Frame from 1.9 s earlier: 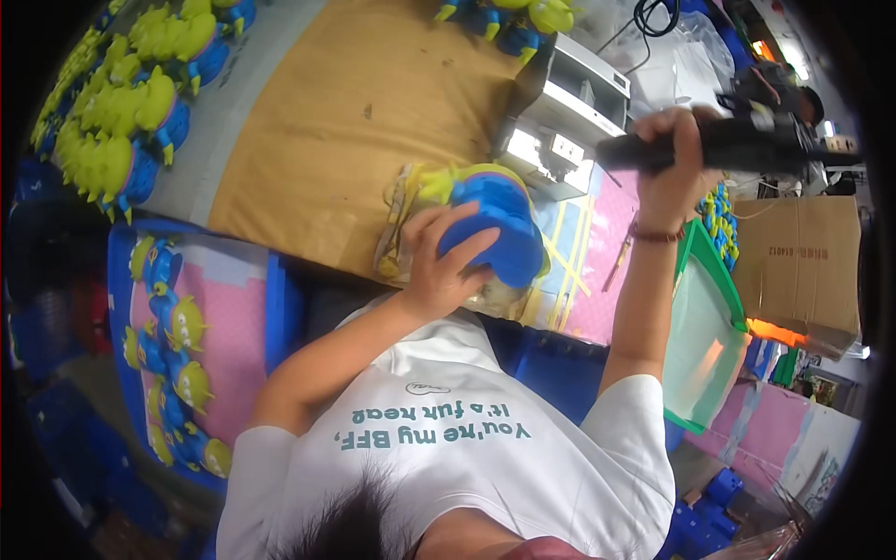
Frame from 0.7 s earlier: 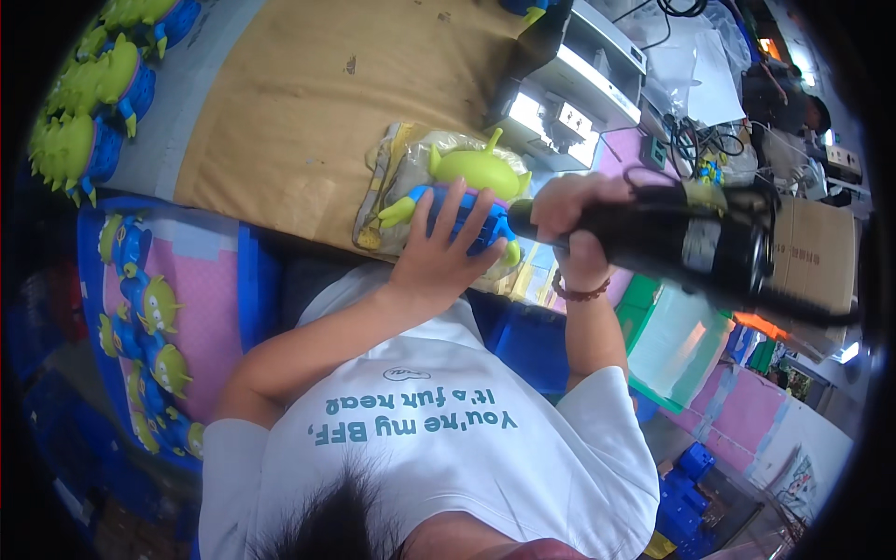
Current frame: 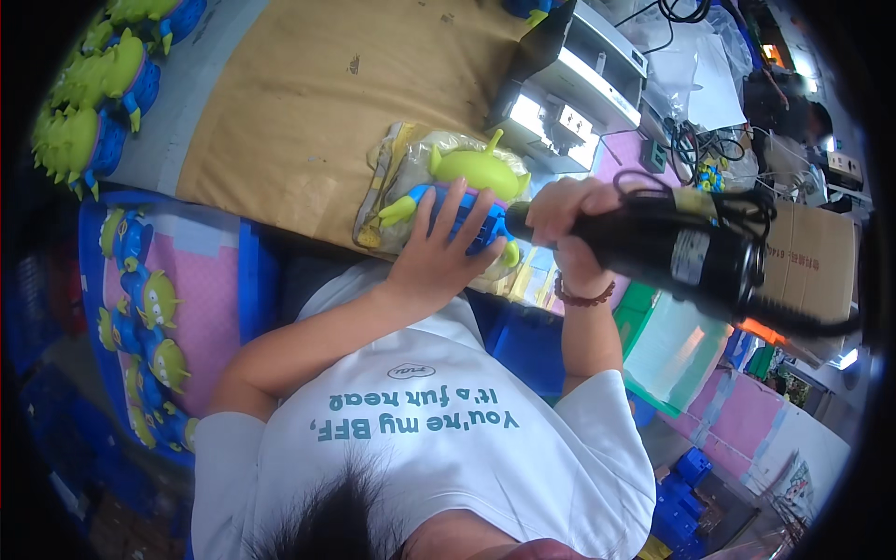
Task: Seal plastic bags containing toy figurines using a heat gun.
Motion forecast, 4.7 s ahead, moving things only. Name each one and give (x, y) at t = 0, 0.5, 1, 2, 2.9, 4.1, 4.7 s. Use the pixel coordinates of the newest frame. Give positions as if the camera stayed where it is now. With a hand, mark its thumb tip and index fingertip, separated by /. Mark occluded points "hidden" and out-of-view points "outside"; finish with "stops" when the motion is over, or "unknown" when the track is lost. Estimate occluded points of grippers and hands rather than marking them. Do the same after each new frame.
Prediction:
black electric screwdriver: (644, 245) (668, 71) (648, 173) (566, 203) (663, 80) (620, 337) (703, 109)
left hand: (478, 259)/(500, 238) (415, 223)/(400, 175) (408, 218)/(410, 183) (413, 224)/(410, 184) (419, 254)/(404, 194) stops
right hand: (548, 248)/(592, 203) (643, 52)/(648, 45) (617, 164)/(642, 66) (471, 229)/(497, 152) (645, 58)/(651, 51) (541, 331)/(573, 295) (678, 82)/(683, 81)

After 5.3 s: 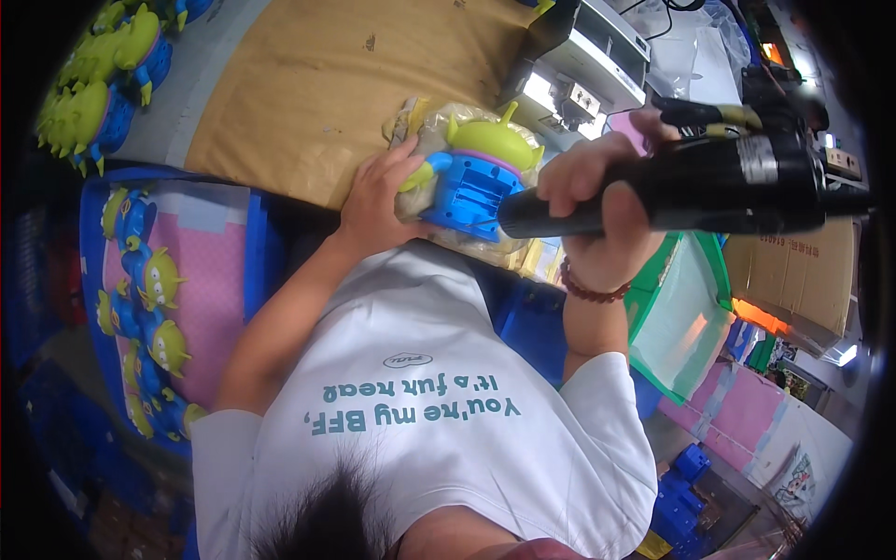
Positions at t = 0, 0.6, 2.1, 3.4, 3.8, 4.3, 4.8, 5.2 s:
black electric screwdriver: (669, 189) (609, 249) (654, 192) (650, 199) (652, 192) (725, 141) (661, 60) (719, 154)
green and blue alien toy: (479, 178) (466, 172) outside outside stops
green and blue alien toy: (150, 272) (150, 272) (150, 272) (150, 272) (149, 276) (104, 278) (401, 171) (487, 176)
left hand: (435, 227)/(422, 160) (435, 227)/(423, 163) outside (141, 286)/(148, 247) (138, 295)/(137, 261) (126, 275)/(91, 281) (330, 240)/(436, 176) (438, 189)/(468, 201)
right hand: (616, 196)/(634, 96) (484, 251)/(495, 184) (656, 183)/(653, 177) (667, 175)/(655, 170) (662, 176)/(657, 164) (685, 98)/(704, 94) (639, 46)/(641, 31) (699, 138)/(703, 87)

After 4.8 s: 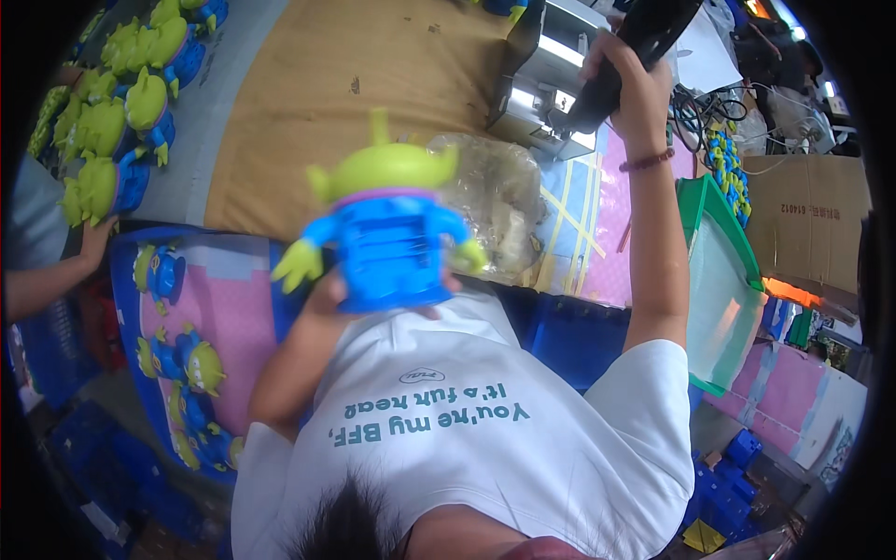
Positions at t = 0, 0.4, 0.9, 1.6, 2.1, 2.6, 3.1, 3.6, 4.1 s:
black electric screwdriver: (633, 49) (702, 144) (686, 181) (633, 217) (643, 195) (636, 40) (624, 120) (584, 171) (567, 165)
green and blue alien toy: (385, 224) (482, 203) (483, 201) (480, 200) (478, 197) (478, 202) (474, 203) stops
left hand: (336, 291)/(429, 214) (439, 222)/(472, 226) (482, 277)/(508, 245) (493, 261)/(515, 240) (491, 266)/(513, 232) (430, 217)/(417, 179) (430, 216)/(428, 183) (434, 219)/(429, 184) (438, 231)/(434, 188)
right hand: (606, 40)/(607, 22) (675, 133)/(674, 73) (660, 180)/(676, 87) (548, 235)/(572, 185) (556, 211)/(587, 168) (607, 25)/(611, 17) (548, 117)/(570, 42) (482, 203)/(501, 146) (477, 204)/(505, 146)

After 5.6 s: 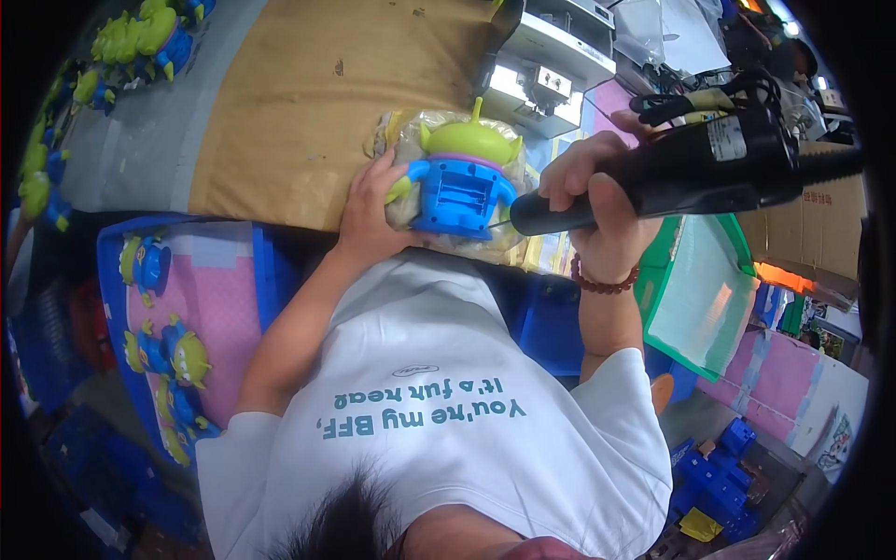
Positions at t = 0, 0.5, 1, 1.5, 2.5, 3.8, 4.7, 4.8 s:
black electric screwdriver: (665, 172) (629, 254) (628, 218) (622, 20) (561, 190) (714, 75) (586, 156) (577, 156)
right hand: (589, 178)/(609, 99) (529, 270)/(554, 204) (536, 233)/(558, 193) (581, 13)/(583, 18) (452, 224)/(446, 163) (645, 25)/(659, 21) (454, 204)/(486, 108) (446, 208)/(476, 118)

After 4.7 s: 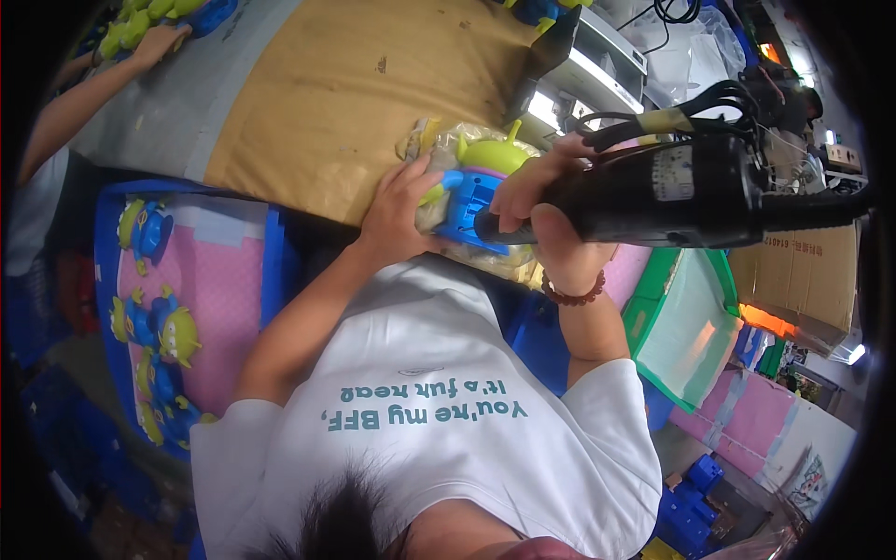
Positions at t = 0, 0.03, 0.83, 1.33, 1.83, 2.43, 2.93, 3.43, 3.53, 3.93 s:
black electric screwdriver: (630, 196) (621, 195) (610, 201) (708, 229) (647, 204) (640, 202) (646, 202) (657, 219) (659, 214) (659, 186)
green and blue alien toy: (483, 192) (482, 191) (482, 198) (445, 223) outside outside stops
green and blue alien toy: (146, 230) (146, 230) (146, 230) (146, 230) (146, 230) (146, 230) (146, 230) (143, 232) (139, 231) (214, 215)
left hand: (449, 242)/(440, 175) (448, 242)/(439, 175) (448, 218)/(434, 176) (399, 174)/(419, 176) outside outside (167, 288)/(152, 273) (165, 218)/(130, 252) (158, 224)/(133, 256) (194, 269)/(260, 190)
right hand: (510, 219)/(549, 138) (500, 221)/(538, 144) (513, 219)/(526, 172) (706, 213)/(709, 196) (641, 192)/(644, 189) (631, 192)/(636, 189) (646, 185)/(639, 183) (660, 200)/(656, 192) (660, 196)/(657, 187) (661, 167)/(655, 163)

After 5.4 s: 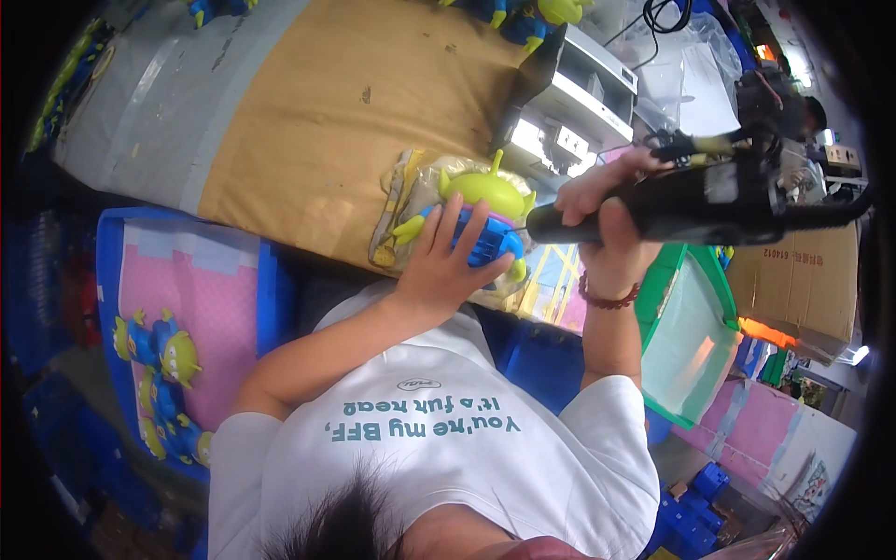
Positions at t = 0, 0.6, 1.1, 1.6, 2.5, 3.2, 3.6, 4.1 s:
black electric screwdriver: (658, 207) (624, 252) (629, 241) (657, 93) (578, 200) (570, 187) (640, 192) (636, 95)
left hand: (482, 272)/(512, 259) (483, 285)/(508, 262) (483, 278)/(506, 259) (444, 280)/(411, 202) (423, 240)/(425, 208) (422, 246)/(428, 210) (433, 277)/(412, 202) (435, 275)/(419, 212)
right hand: (584, 207)/(626, 157) (536, 267)/(567, 229) (537, 248)/(571, 216) (629, 76)/(635, 68) (481, 209)/(501, 159) (475, 217)/(499, 161) (541, 194)/(565, 160) (619, 78)/(616, 78)

